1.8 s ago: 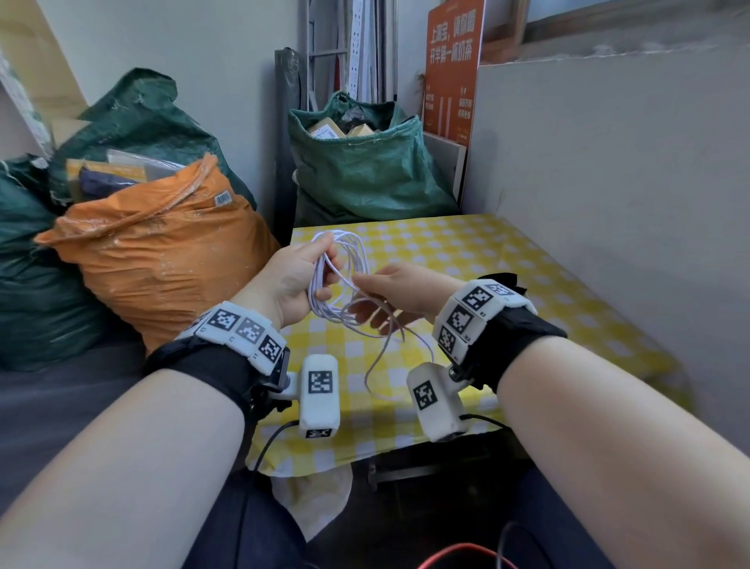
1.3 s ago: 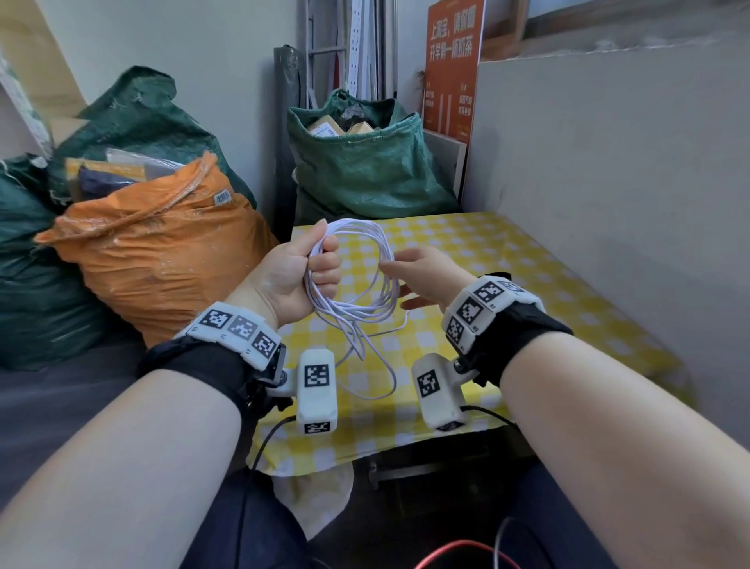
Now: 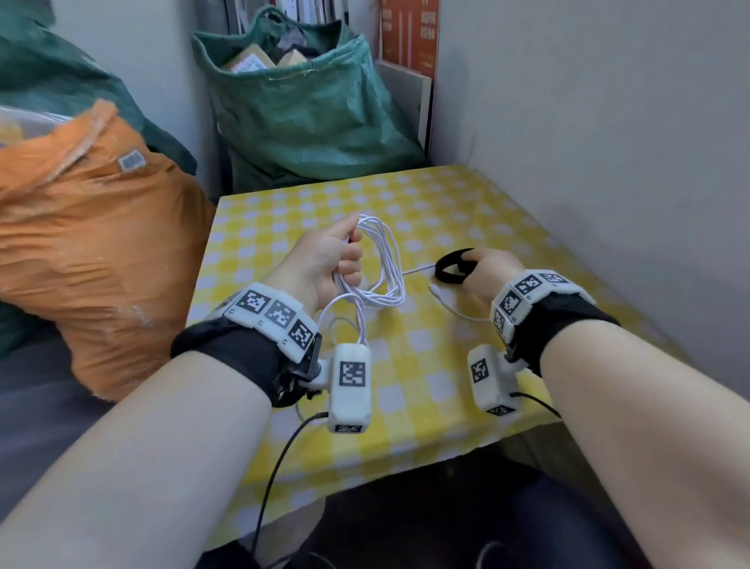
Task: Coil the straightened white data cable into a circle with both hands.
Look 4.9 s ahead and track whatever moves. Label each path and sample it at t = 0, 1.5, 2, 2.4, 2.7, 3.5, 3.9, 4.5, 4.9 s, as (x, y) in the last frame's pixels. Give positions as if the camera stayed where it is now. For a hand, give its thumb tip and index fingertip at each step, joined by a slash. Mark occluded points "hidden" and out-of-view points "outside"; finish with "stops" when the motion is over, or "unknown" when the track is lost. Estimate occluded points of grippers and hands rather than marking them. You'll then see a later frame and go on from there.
white data cable: (373, 265) (248, 231) (169, 262) (153, 255) (204, 209) (185, 275) (216, 333) (235, 325) (199, 286)
black Velcro strap: (454, 266) (512, 266) stops
left hand: (357, 214)/(356, 236) (183, 164)/(194, 205) (112, 200)/(89, 234) (70, 188)/(68, 227) (107, 134)/(116, 182) (91, 188)/(75, 251) (220, 270)/(195, 307) (230, 241)/(236, 281) (143, 225)/(167, 245)
right hand: (464, 271)/(455, 264) (312, 332)/(306, 328) (446, 251)/(442, 252) (423, 268)/(431, 269) (219, 347)/(242, 298) (386, 268)/(405, 283) (352, 235)/(331, 251) (215, 277)/(246, 263) (272, 292)/(300, 304)

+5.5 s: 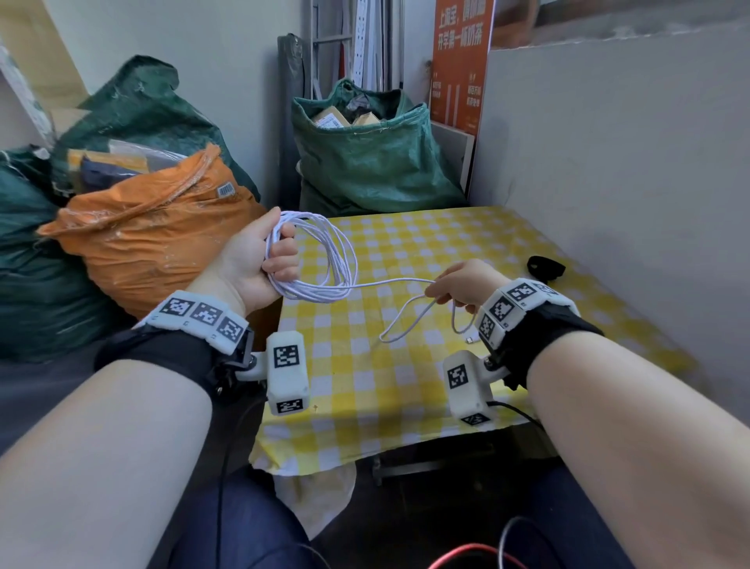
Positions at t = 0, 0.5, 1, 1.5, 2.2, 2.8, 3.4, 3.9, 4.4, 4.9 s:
white data cable: (314, 258) (302, 263) (286, 247) (341, 278) (306, 247) (357, 272) (363, 285) (363, 288) (369, 283) (379, 291)
left hand: (279, 207)/(287, 231) (273, 215)/(270, 236) (252, 209)/(249, 225) (362, 253)/(352, 260) (309, 228)/(293, 230) (348, 233)/(345, 245) (351, 238)/(353, 258) (343, 231)/(348, 256) (344, 233)/(332, 262) (353, 253)/(363, 274)
right hand: (428, 291)/(431, 297) (451, 287)/(462, 280) (414, 298)/(436, 314) (365, 283)/(363, 282) (388, 288)/(369, 280) (363, 256)/(386, 256) (389, 263)/(388, 234) (394, 256)/(379, 262) (383, 259)/(392, 261) (399, 266)/(415, 262)

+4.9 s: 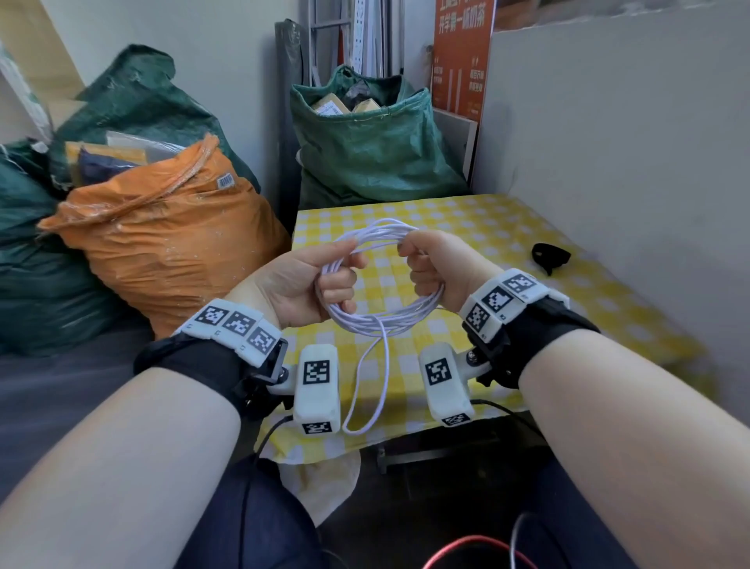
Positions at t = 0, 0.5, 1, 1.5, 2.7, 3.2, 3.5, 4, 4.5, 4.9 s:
white data cable: (382, 279) (362, 278) (352, 287) (318, 285) (368, 281) (359, 275) (352, 268) (350, 273) (370, 284) (375, 287)
left hand: (356, 240)/(366, 262) (320, 243)/(322, 270) (307, 253)/(315, 277) (275, 248)/(278, 275) (335, 243)/(342, 261) (314, 233)/(321, 255) (304, 229)/(311, 249) (301, 234)/(309, 256) (330, 244)/(333, 267) (340, 246)/(338, 270)
right hand: (402, 254)/(419, 249) (371, 300)/(379, 334) (387, 326)/(389, 344) (454, 276)/(470, 291) (399, 274)/(411, 272) (403, 272)/(409, 277) (391, 322)/(393, 333) (380, 361)/(389, 372) (415, 276)/(407, 273) (414, 268)/(404, 270)

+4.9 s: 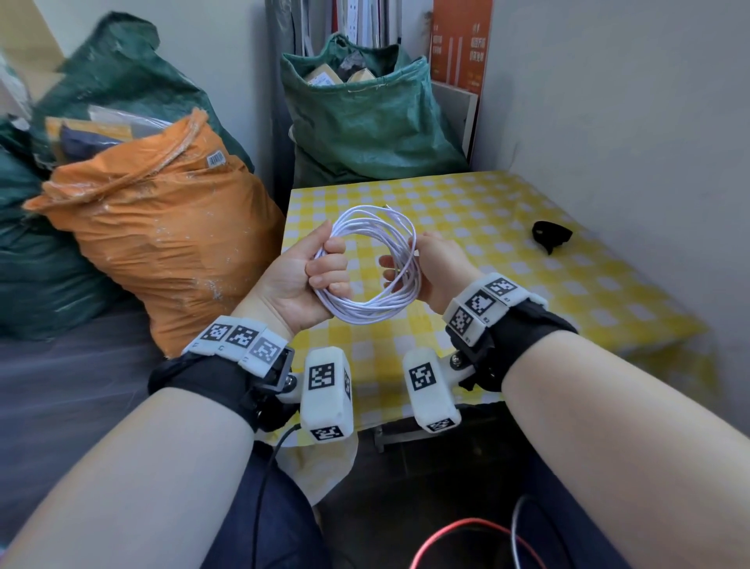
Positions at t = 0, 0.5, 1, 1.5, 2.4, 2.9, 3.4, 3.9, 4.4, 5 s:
white data cable: (369, 265) (375, 284) (369, 280) (375, 278) (364, 265) (342, 260) (361, 270) (378, 299) (376, 306) (400, 302)
left hand: (332, 222)/(330, 247) (359, 266)/(355, 271) (346, 239)/(350, 261) (349, 237)/(365, 230) (329, 225)/(339, 221) (300, 219)/(313, 219) (325, 222)/(339, 219) (357, 236)/(377, 246) (365, 234)/(368, 256) (388, 251)/(406, 247)
right hand: (410, 246)/(399, 247) (422, 259)/(404, 263) (403, 242)/(382, 243) (418, 243)/(409, 247) (460, 250)/(453, 248) (454, 244)/(452, 255) (391, 287)/(402, 272) (415, 228)/(401, 243) (364, 259)/(371, 245) (395, 238)/(382, 259)

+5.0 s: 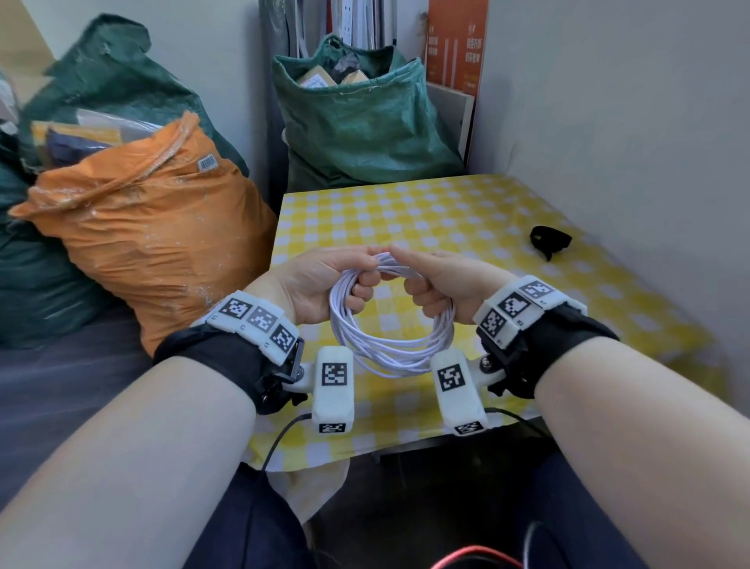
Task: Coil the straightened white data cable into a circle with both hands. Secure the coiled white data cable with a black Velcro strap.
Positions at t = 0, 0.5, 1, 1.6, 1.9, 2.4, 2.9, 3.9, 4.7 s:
white data cable: (391, 317) (448, 292) (506, 275) (509, 257) (492, 256) (466, 271) (421, 283) (369, 266) (419, 298)
black Velcro strap: (550, 241) (550, 241) (550, 241) (542, 239) (544, 247) (496, 233) (437, 235) (450, 242) (425, 267)
left hand: (379, 262)/(398, 258) (422, 230)/(450, 260) (496, 238)/(497, 252) (506, 218)/(505, 233) (482, 213)/(485, 230) (468, 218)/(461, 243) (426, 229)/(423, 247) (366, 212)/(361, 238) (424, 246)/(409, 266)
right hand: (386, 248)/(373, 270) (461, 222)/(451, 258) (521, 225)/(524, 252) (559, 235)/(543, 240) (552, 254)/(552, 248) (502, 224)/(501, 219) (440, 228)/(442, 222) (454, 217)/(439, 213) (406, 226)/(425, 217)

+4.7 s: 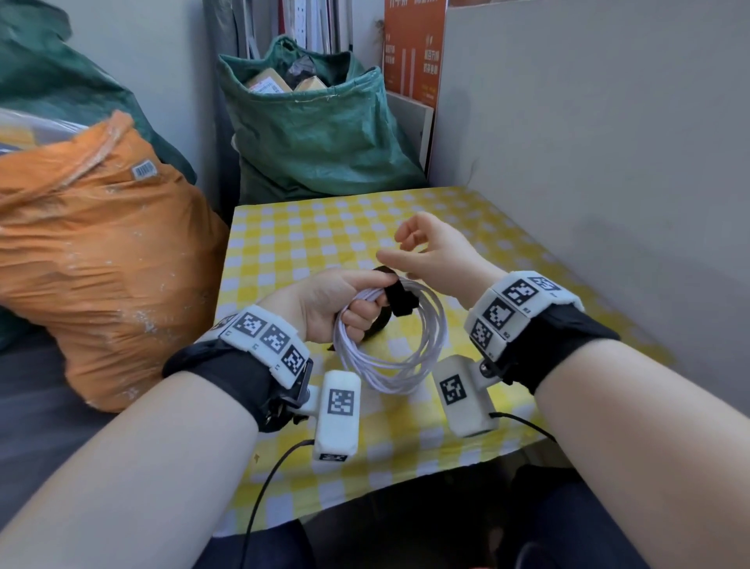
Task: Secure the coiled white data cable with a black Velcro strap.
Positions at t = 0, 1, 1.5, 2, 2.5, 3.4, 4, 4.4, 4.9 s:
white data cable: (391, 336) (393, 367) (397, 387) (400, 391) (401, 394) (402, 401) (399, 391) stops
black Velcro strap: (395, 296) (389, 315) (392, 328) (396, 325) (401, 322) (398, 326) (403, 325) (407, 321) (397, 317)
left hand: (394, 277)/(379, 301) (390, 296)/(373, 332) (398, 318)/(380, 351) (402, 322)/(383, 358) (403, 324)/(386, 359) (408, 329)/(393, 350) (405, 312)/(384, 342) (405, 320)/(382, 342) (405, 319)/(390, 351)
right hand: (374, 255)/(394, 244) (398, 336)/(399, 330) (407, 360)/(391, 358) (395, 361)/(382, 360) (423, 328)/(418, 319) (390, 321)/(396, 338) (400, 299)/(401, 321) (410, 287)/(404, 307) (391, 296)/(393, 319)

